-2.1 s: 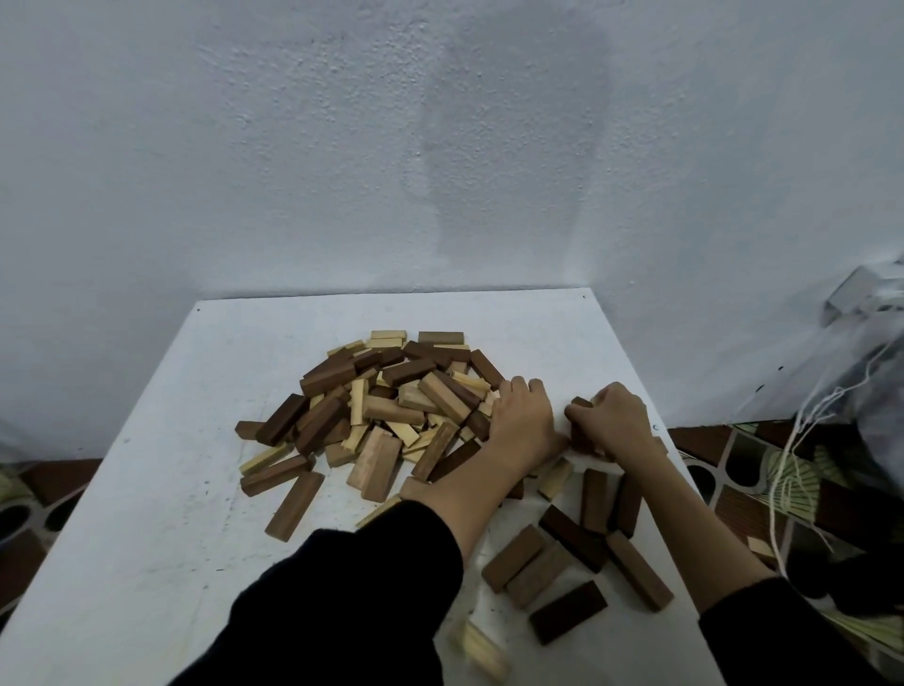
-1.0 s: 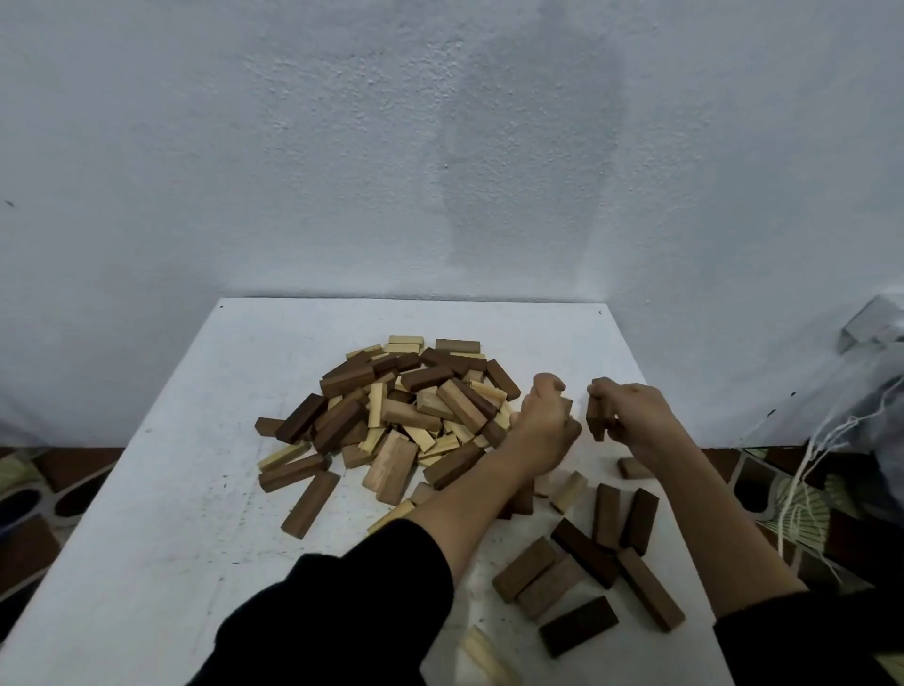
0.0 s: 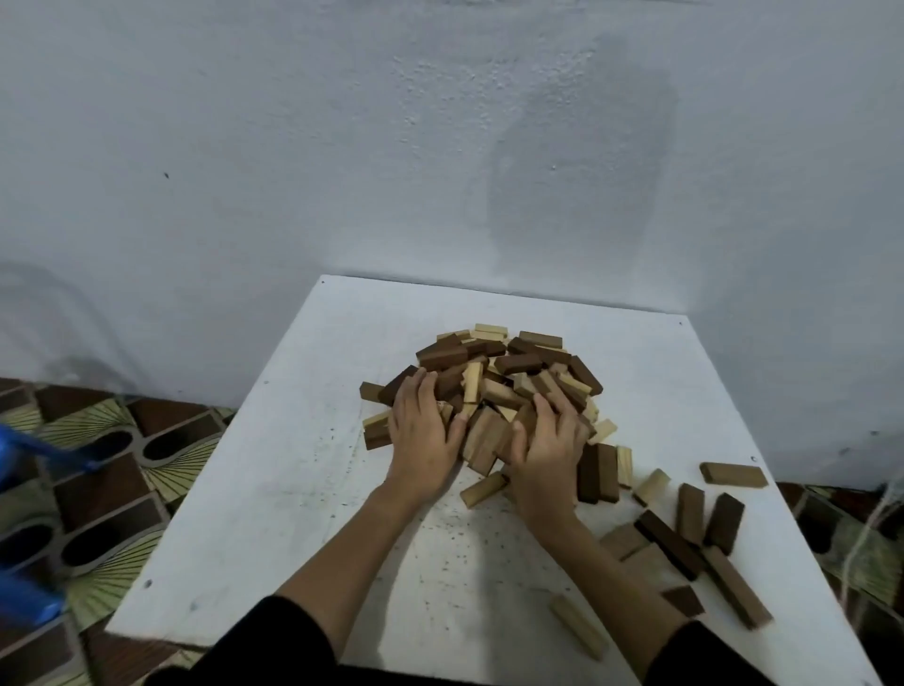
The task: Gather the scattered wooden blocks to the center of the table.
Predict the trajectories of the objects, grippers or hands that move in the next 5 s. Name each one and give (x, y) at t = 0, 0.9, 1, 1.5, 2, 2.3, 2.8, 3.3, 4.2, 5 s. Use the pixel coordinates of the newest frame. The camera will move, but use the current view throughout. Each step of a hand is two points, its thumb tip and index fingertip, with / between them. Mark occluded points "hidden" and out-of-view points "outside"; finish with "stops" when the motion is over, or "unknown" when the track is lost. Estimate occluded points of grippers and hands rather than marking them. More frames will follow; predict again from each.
pair of dark wooden blocks: (708, 518) (708, 518) (708, 518) (708, 518) (690, 511) (690, 511) (688, 483) (549, 381) hidden hidden
light wooden block: (651, 487) (651, 487) (651, 487) (651, 487) (642, 468) (644, 471) (656, 452) (480, 353) (452, 376) (452, 376)
left hand: (459, 408)/(433, 369) (584, 473)/(604, 462) (594, 464)/(602, 449) (636, 481)/(595, 447) (643, 510)/(606, 464) (650, 485)/(614, 434) (664, 464)/(622, 401) (487, 362)/(438, 323) (452, 374)/(435, 341) (475, 368)/(469, 335)
right hand: (521, 421)/(533, 401) (729, 472)/(714, 464) (751, 472)/(728, 454) (767, 543)/(671, 481) (728, 520)/(662, 472) (715, 532)/(659, 472) (698, 516)/(666, 452) (550, 413)/(533, 357) (471, 397)/(493, 335) (535, 385)/(542, 343)

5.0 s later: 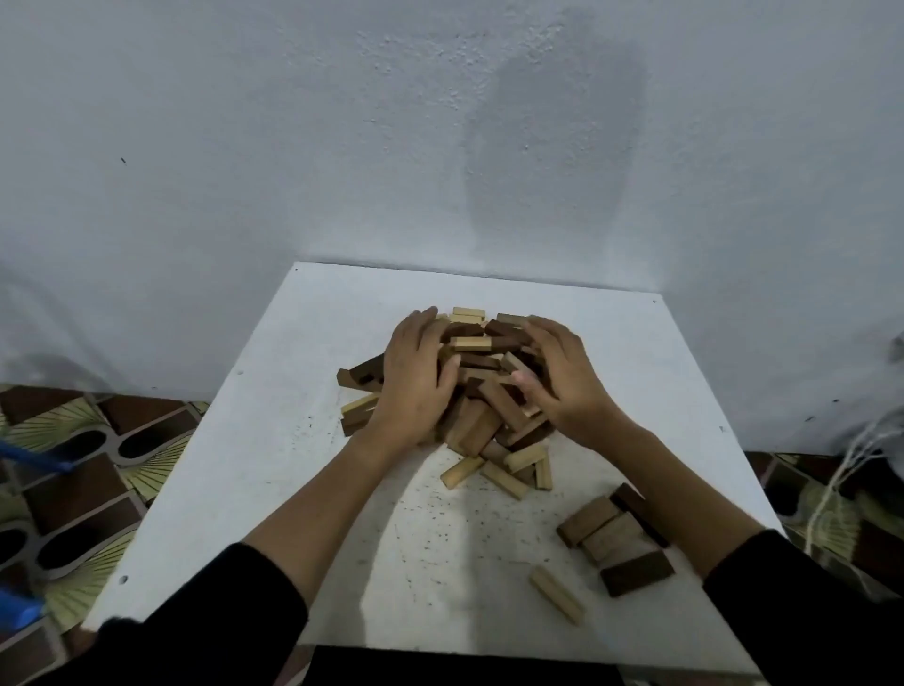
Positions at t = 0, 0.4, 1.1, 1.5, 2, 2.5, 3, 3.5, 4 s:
handful of brown wooden blocks: (613, 540) (613, 540) (615, 533) (601, 533) (584, 505) (472, 347) (457, 335) (445, 336) (445, 336)
pair of dark and brown wooden blocks: (640, 513) (640, 513) (644, 506) (636, 493) (618, 457) (533, 343) (504, 336) (517, 337) (517, 337)
left hand: (452, 351)/(446, 319) (620, 560)/(598, 489) (644, 568)/(602, 503) (620, 561)/(593, 503) (602, 528)/(581, 476) (490, 358)/(462, 326) (467, 334)/(459, 325) (419, 369)/(388, 316) (446, 488)/(388, 372)
right hand: (512, 366)/(519, 325) (643, 488)/(645, 458) (637, 509)/(648, 499) (622, 503)/(647, 497) (603, 464)/(624, 467) (522, 340)/(535, 348) (496, 342)/(505, 338) (516, 419)/(554, 354) (462, 495)/(516, 393)

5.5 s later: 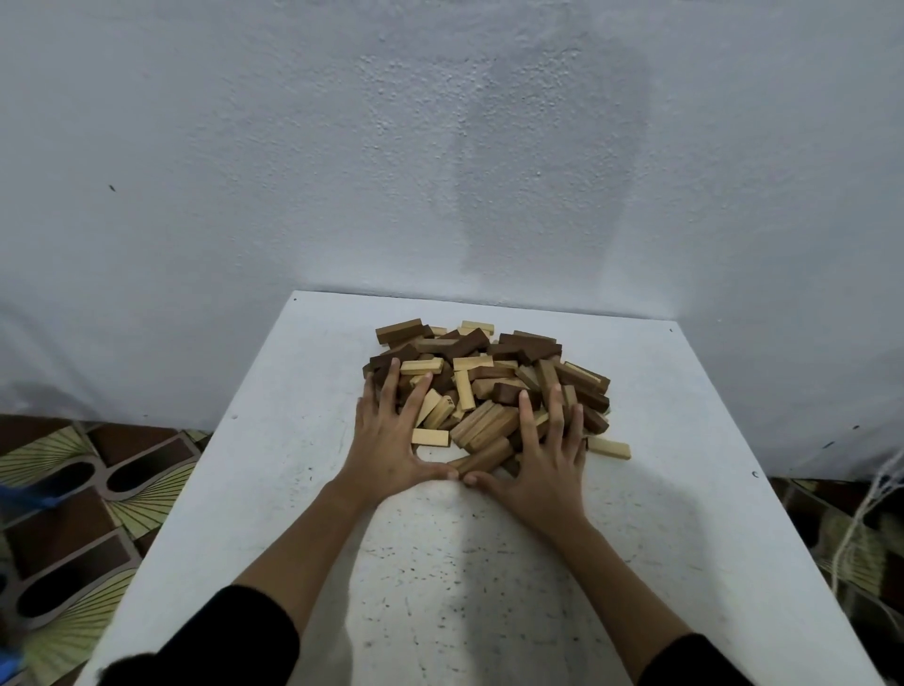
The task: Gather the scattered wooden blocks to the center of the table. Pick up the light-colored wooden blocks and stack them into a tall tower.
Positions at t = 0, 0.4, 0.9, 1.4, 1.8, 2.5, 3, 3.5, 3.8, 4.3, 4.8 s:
light wooden block: (429, 437) (428, 436) (432, 436) (382, 475) (384, 485) (435, 566) (467, 552) (474, 588) (476, 590) (478, 593) (478, 600)
pair of light wooden blocks: (436, 409) (436, 409) (436, 409) (415, 418) (424, 411) (478, 529) (493, 552) (503, 586) stops
left hand: (465, 470)/(428, 371) (464, 479)/(417, 375) (423, 453)/(416, 437) (389, 478)/(383, 465) (411, 498)/(378, 459) (470, 607)/(434, 526) (491, 579)/(482, 500) (506, 634)/(494, 527) (497, 627)/(490, 525) (498, 634)/(493, 526) (498, 613)/(473, 512)
right hand: (463, 470)/(523, 393) (464, 473)/(528, 390) (500, 476)/(520, 436) (441, 414)/(401, 385) (453, 410)/(428, 382) (469, 531)/(495, 513) (496, 585)/(494, 518) (503, 615)/(495, 524) (498, 615)/(498, 523) (499, 617)/(497, 524) (531, 549)/(534, 496)

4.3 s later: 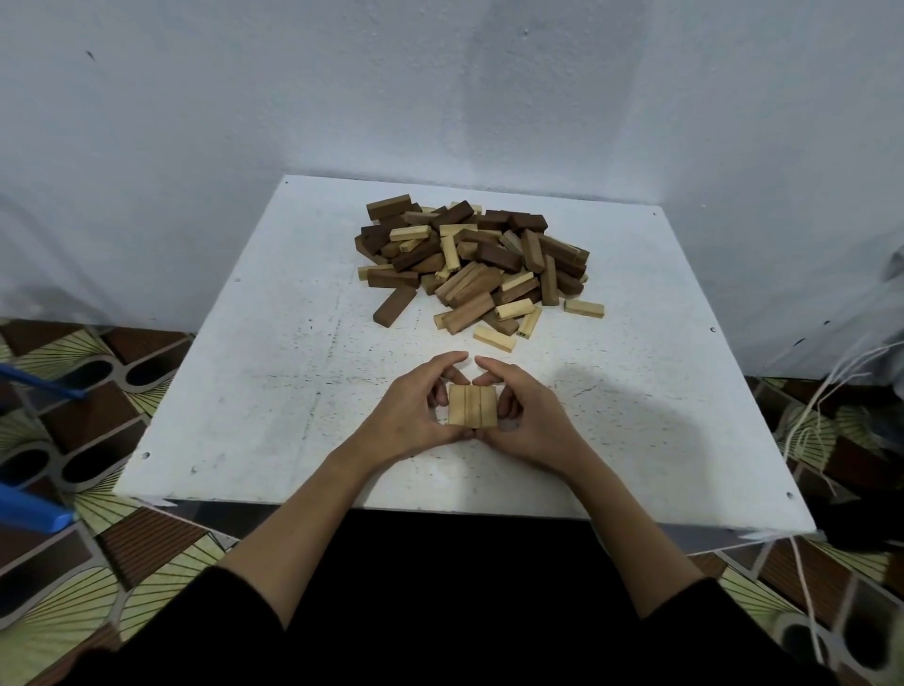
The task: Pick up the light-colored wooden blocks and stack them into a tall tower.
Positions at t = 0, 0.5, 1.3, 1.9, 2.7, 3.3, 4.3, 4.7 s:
set of three light wooden blocks: hidden hidden (516, 320) (534, 337) (535, 338) (536, 350) (494, 336) (364, 366)
left hand: (475, 437)/(472, 355) (473, 409)/(455, 345) (486, 355)/(494, 327) (501, 349)/(497, 323) (526, 365)/(525, 335) (535, 371)/(532, 333) (493, 359)/(501, 288) (367, 396)/(356, 321)
right hand: (476, 427)/(476, 355) (505, 375)/(510, 334) (527, 332)/(520, 312) (543, 328)/(546, 322) (544, 331)/(555, 322) (543, 351)/(546, 323) (487, 361)/(494, 300) (369, 377)/(360, 327)

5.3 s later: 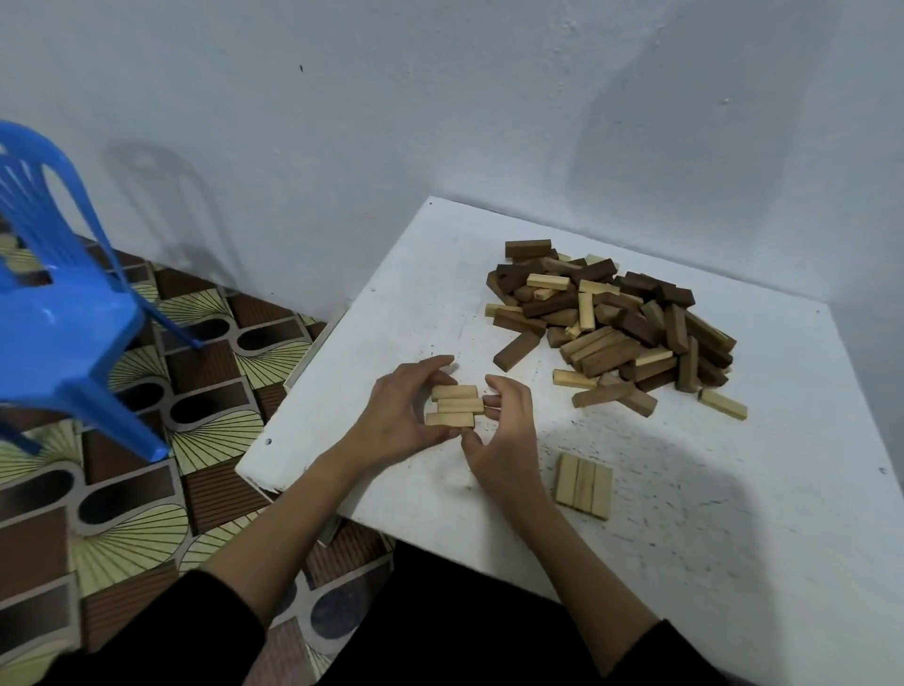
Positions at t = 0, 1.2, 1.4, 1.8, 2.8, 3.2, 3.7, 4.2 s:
set of three light wooden blocks: (455, 406) (458, 404) (458, 404) (458, 403) (568, 434) (592, 473) stops
left hand: (463, 428)/(453, 354) (471, 425)/(456, 351) (471, 425)/(455, 350) (468, 430)/(447, 347) (572, 464)/(570, 367) (589, 501)/(601, 408) (581, 519)/(593, 413) (583, 506)/(596, 403)
right hand: (467, 432)/(487, 379) (475, 430)/(491, 382) (475, 428)/(490, 382) (474, 429)/(491, 384) (577, 460)/(588, 391) (594, 497)/(610, 434) (583, 511)/(604, 431) (582, 498)/(600, 425)

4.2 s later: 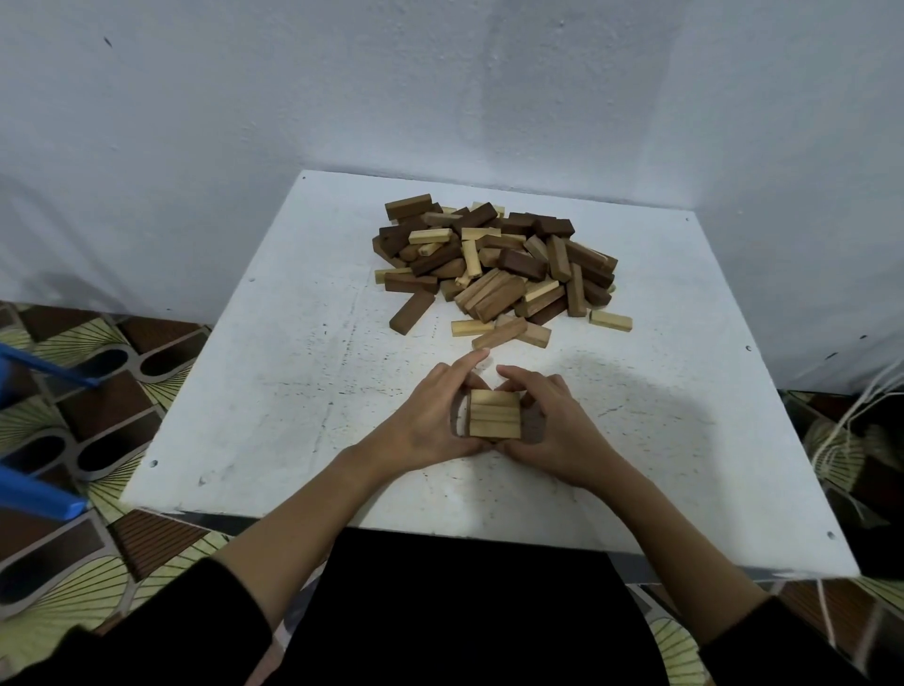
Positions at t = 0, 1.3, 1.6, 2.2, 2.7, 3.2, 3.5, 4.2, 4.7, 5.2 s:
left hand: (494, 444)/(488, 345) (495, 448)/(459, 368) (494, 449)/(459, 368) (493, 439)/(459, 369) (490, 441)/(459, 370) (498, 443)/(459, 372) (485, 453)/(472, 349) (489, 446)/(495, 342) (488, 445)/(493, 340) (449, 346)/(451, 330)
right hand: (493, 437)/(497, 365) (489, 449)/(526, 376) (490, 448)/(523, 376) (503, 447)/(527, 376) (509, 442)/(525, 376) (495, 441)/(521, 377) (494, 447)/(515, 359) (490, 443)/(494, 354) (487, 445)/(490, 352) (618, 323)/(602, 311)

